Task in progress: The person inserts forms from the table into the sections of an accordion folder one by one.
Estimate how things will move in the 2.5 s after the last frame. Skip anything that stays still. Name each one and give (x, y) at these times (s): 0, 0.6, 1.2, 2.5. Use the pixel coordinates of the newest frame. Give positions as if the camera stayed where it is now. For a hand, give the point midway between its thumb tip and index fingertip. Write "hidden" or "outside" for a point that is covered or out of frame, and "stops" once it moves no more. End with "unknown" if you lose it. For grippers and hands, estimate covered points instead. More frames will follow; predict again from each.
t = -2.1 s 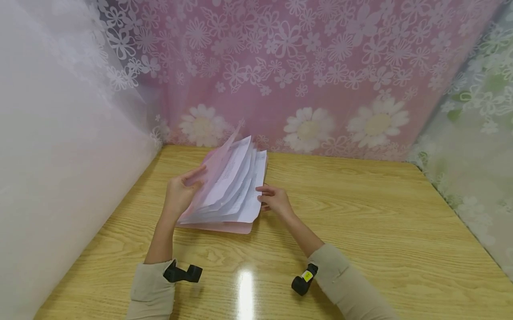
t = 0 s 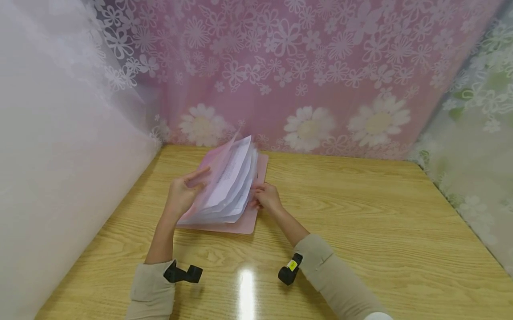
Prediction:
left hand: (214, 177) (214, 176) (219, 176) (252, 199)
right hand: (258, 191) (259, 189) (270, 200) (264, 204)

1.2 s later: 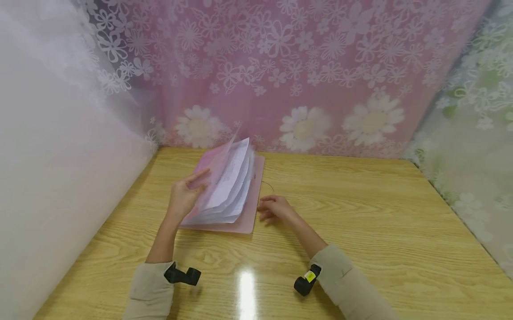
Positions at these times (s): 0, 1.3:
left hand: (214, 178) (247, 199)

